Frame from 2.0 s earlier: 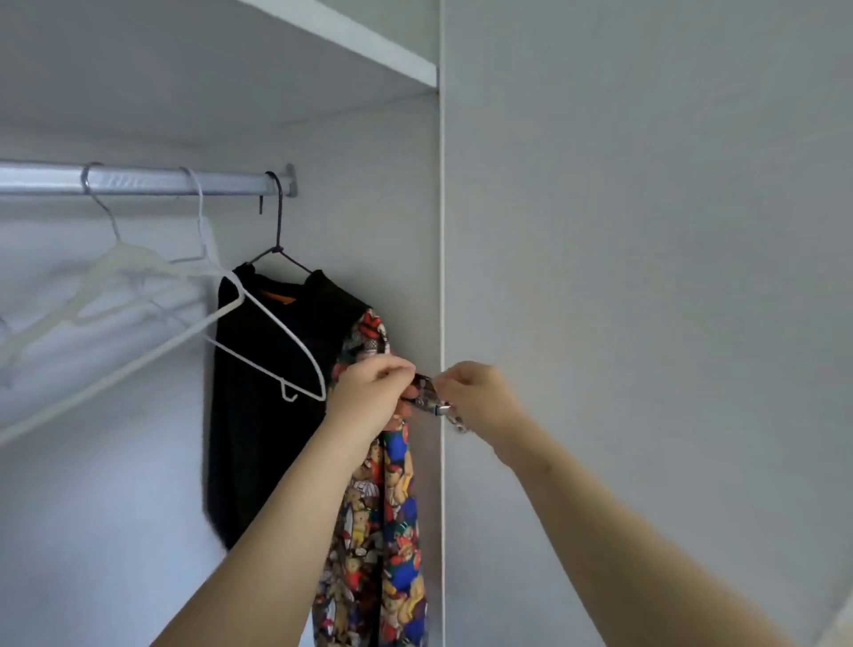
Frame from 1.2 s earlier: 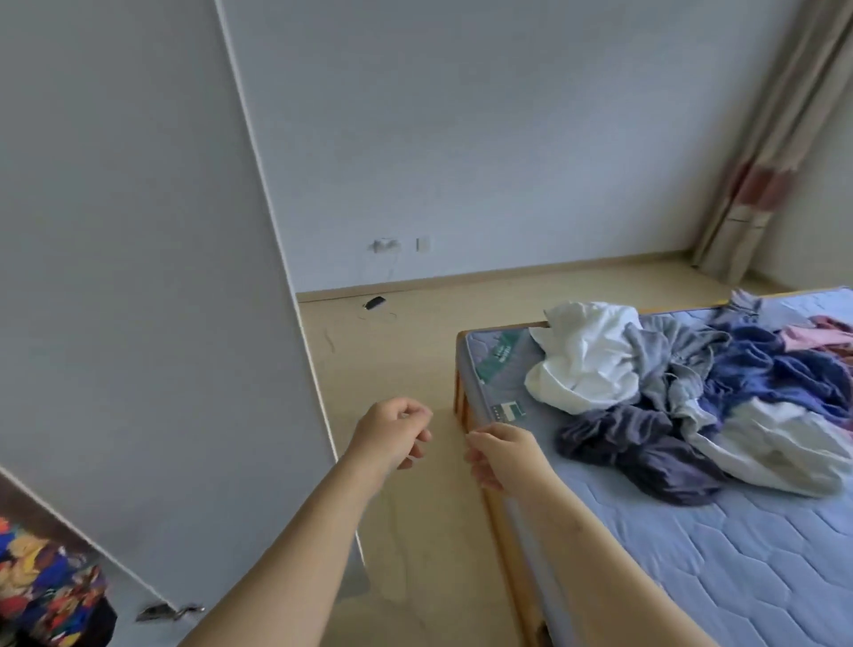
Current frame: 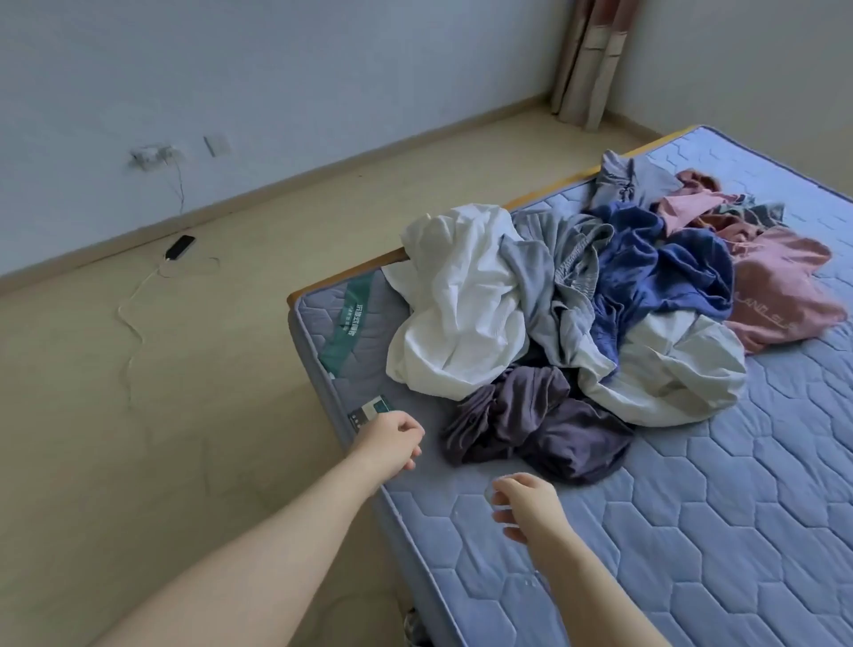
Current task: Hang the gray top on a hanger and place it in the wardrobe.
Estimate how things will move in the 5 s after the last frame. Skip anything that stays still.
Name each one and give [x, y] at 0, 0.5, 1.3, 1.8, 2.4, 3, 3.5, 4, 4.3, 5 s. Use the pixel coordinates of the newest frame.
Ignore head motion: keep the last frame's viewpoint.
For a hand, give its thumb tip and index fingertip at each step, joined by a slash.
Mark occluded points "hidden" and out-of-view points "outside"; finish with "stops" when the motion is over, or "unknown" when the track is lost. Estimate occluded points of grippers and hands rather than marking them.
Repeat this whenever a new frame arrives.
dark gray-purple top: [536, 424] [539, 418] [512, 420] [377, 542] outside outside outside outside outside outside
left hand: [413, 428]/[424, 437] [467, 417]/[466, 413] [392, 412]/[403, 410] [141, 545]/[165, 552] unknown
right hand: [500, 487]/[494, 491] [513, 422]/[521, 419] [491, 435]/[502, 428] [436, 560]/[424, 563] outside unknown

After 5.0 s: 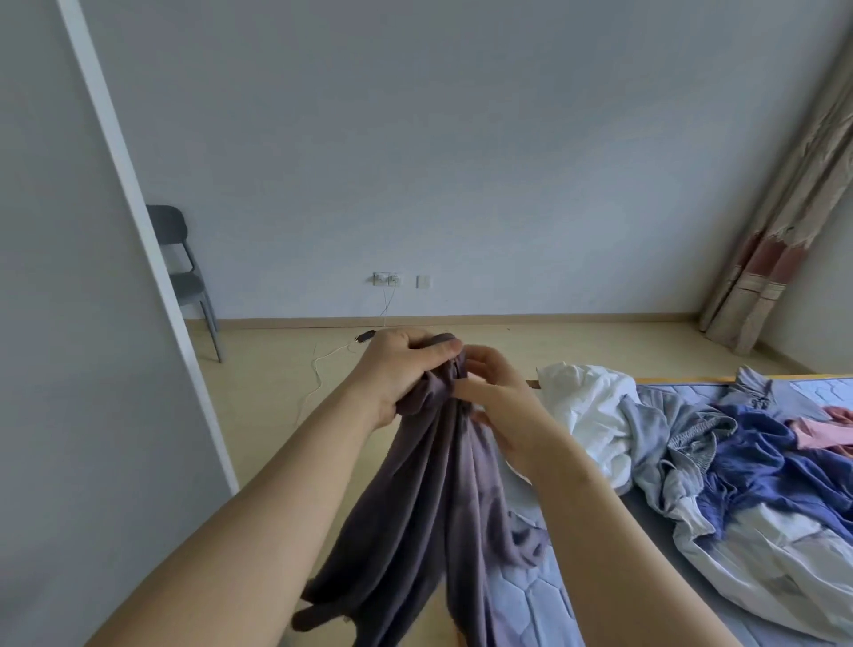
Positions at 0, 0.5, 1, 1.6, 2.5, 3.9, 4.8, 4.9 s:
dark gray-purple top: [426, 500] [412, 504] [416, 507] [398, 498] [271, 518] hidden hidden hidden
left hand: [462, 345]/[463, 346] [389, 364]/[389, 361] [383, 362]/[392, 362] [280, 409]/[289, 403] [42, 361]/[42, 351] unknown
right hand: [440, 385]/[444, 356] [428, 366]/[438, 385] [459, 366]/[451, 378] [532, 354]/[507, 348] [326, 346]/[303, 355] unknown

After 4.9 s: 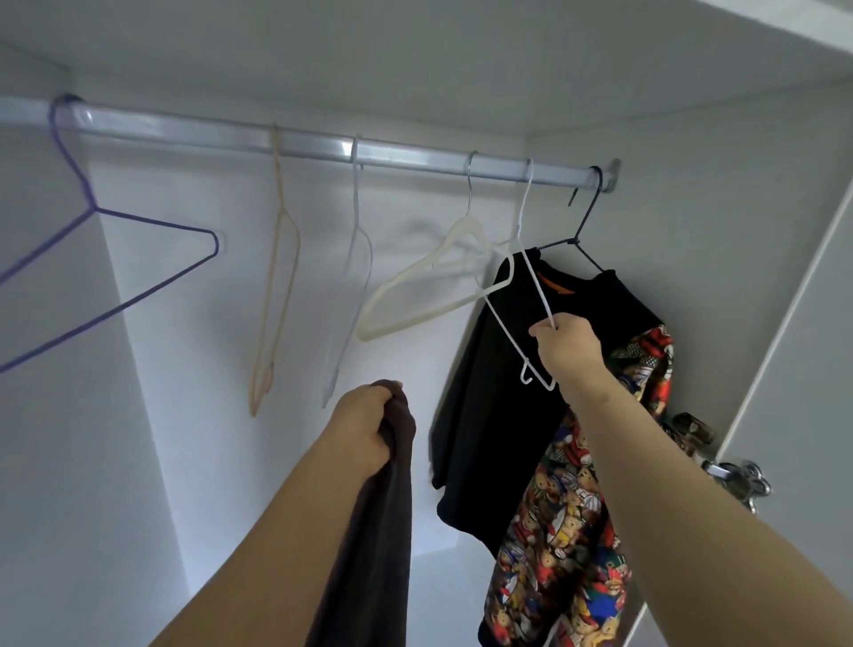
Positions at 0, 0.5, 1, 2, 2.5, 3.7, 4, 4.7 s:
dark gray-purple top: [376, 531] [415, 504] [449, 517] [417, 625] [411, 580] [393, 606] [384, 610] [418, 639]
thin white hanger: [520, 300] [576, 282] [589, 286] [551, 429] [474, 466] [653, 610] [633, 617] [514, 607]
left hand: [401, 396]/[405, 390] [426, 383]/[432, 380] [449, 394]/[459, 392] [421, 466]/[437, 453] [402, 390]/[413, 382] [397, 429]/[400, 445] [395, 431]/[404, 438] [469, 477]/[483, 494]
right hand: [544, 327]/[534, 327] [593, 287]/[594, 295] [632, 291]/[634, 303] [617, 491]/[608, 488] [584, 497]/[569, 528] [630, 508]/[621, 533] [623, 533]/[618, 550] [510, 507]/[498, 495]

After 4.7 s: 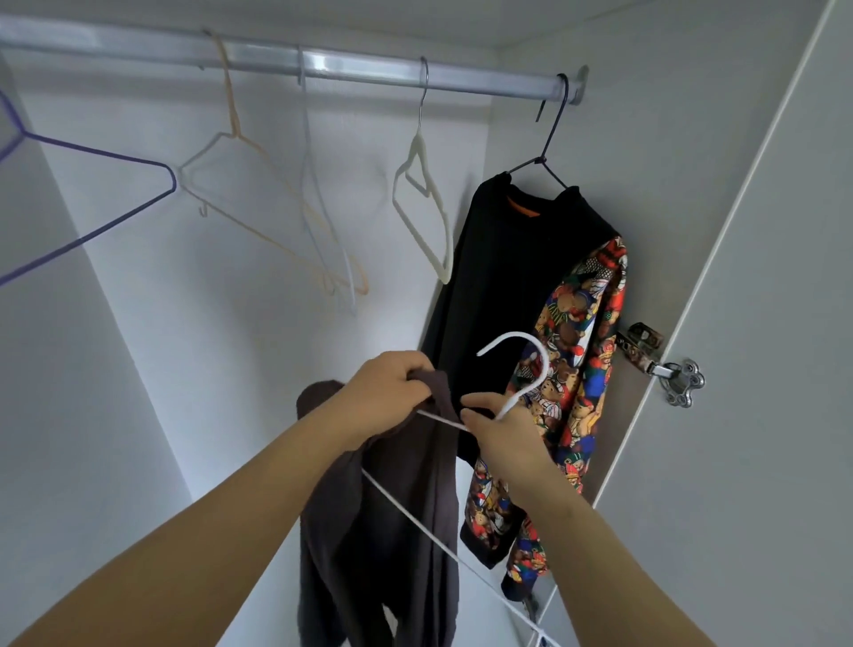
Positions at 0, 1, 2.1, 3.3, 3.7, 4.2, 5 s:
dark gray-purple top: [380, 514] [389, 510] [352, 433] [242, 433] [247, 426] [300, 419] [259, 451]
thin white hanger: [460, 480] [517, 445] [493, 268] [437, 242] [455, 244] [450, 224] [320, 285]
left hand: [427, 382]/[438, 394] [440, 378]/[423, 386] [351, 241]/[351, 255] [277, 206]/[284, 226] [286, 201]/[296, 220] [263, 183]/[274, 201] [139, 237]/[144, 245]
right hand: [468, 409]/[459, 401] [531, 375]/[514, 374] [437, 396]/[437, 404] [316, 368]/[304, 356] [311, 354]/[291, 375] [408, 425]/[396, 438] [459, 392]/[467, 402]

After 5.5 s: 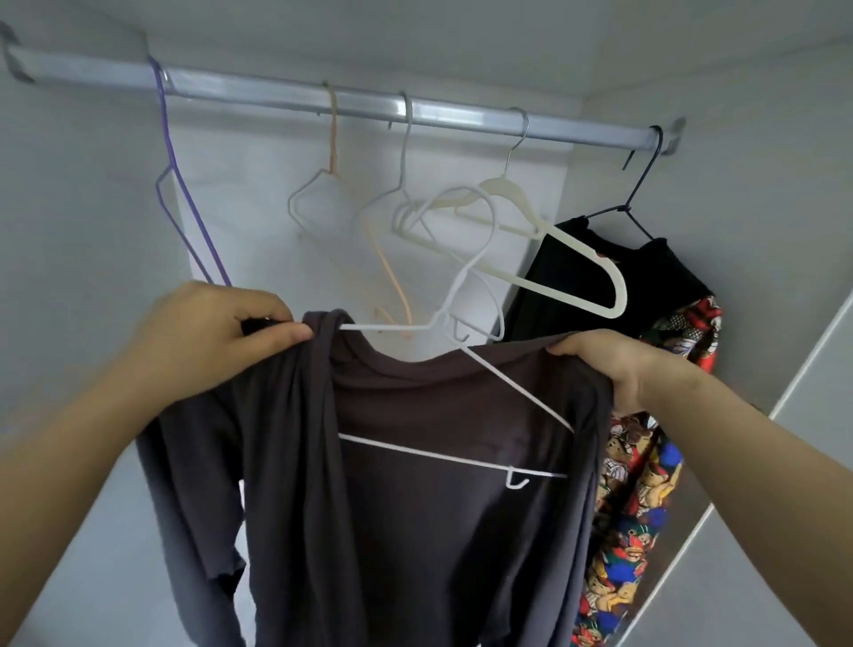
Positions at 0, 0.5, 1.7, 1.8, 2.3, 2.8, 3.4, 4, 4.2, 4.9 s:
dark gray-purple top: [386, 494] [429, 499] [432, 513] [438, 512] [445, 514] [525, 566] [643, 560] [676, 532] [660, 499] [608, 348]
thin white hanger: [440, 380] [457, 445] [449, 383] [464, 377] [488, 376] [572, 448] [696, 447] [723, 436] [689, 397] [626, 219]
cream flat hanger: [509, 240] [509, 240] [509, 240] [509, 240] [509, 240] [509, 240] [509, 240] [499, 228] [488, 232] [483, 238]
left hand: [310, 327]/[309, 318] [346, 405]/[345, 402] [373, 340]/[362, 349] [373, 341]/[354, 371] [422, 335]/[409, 338] [501, 388]/[492, 388] [582, 270]/[597, 267] [629, 291]/[594, 299] [587, 287]/[566, 281] [483, 224]/[490, 212]
right hand: [543, 353]/[535, 373] [594, 274]/[577, 265] [516, 353]/[576, 386] [526, 348]/[588, 383] [539, 354]/[538, 378] [603, 427]/[644, 462] [747, 436]/[786, 486] [775, 432]/[805, 474] [733, 396]/[752, 426] [657, 206]/[655, 214]

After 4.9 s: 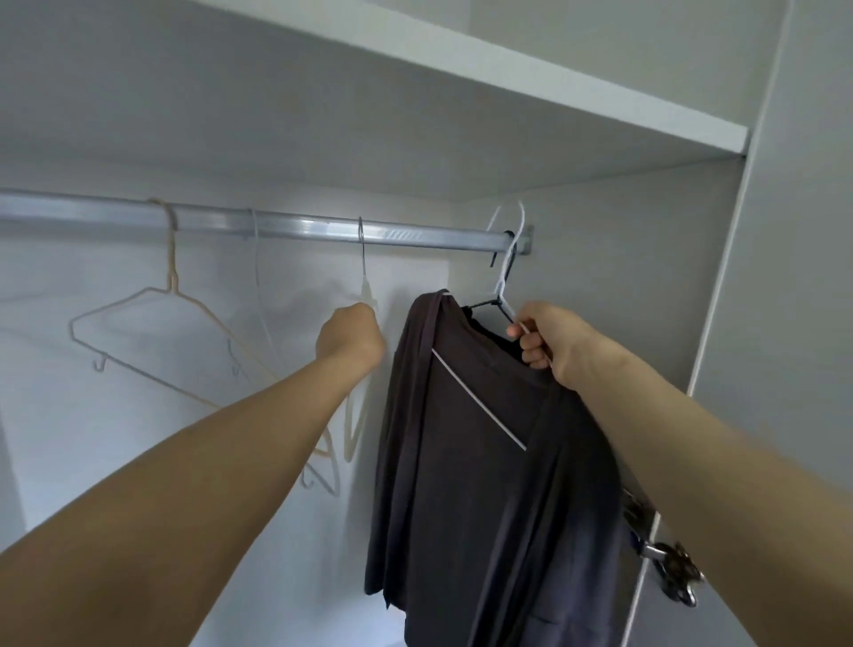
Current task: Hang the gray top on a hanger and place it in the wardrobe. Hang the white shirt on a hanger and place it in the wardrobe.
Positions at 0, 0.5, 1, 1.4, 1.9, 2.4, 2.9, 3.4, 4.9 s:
dark gray-purple top: [493, 480] [455, 457] [460, 467] [453, 481] [479, 579] [470, 556] [470, 556] hidden hidden
thin white hanger: [493, 334] [449, 317] [455, 332] [457, 335] [457, 335] [457, 335] hidden hidden hidden
left hand: [357, 345]/[366, 328] [348, 349]/[358, 330] [364, 347]/[381, 342] [386, 343]/[388, 320] [492, 387]/[497, 364] outside unknown
right hand: [518, 321]/[516, 333] [468, 307]/[459, 310] [474, 322]/[462, 334] [477, 323]/[481, 323] [553, 382]/[541, 375] outside unknown

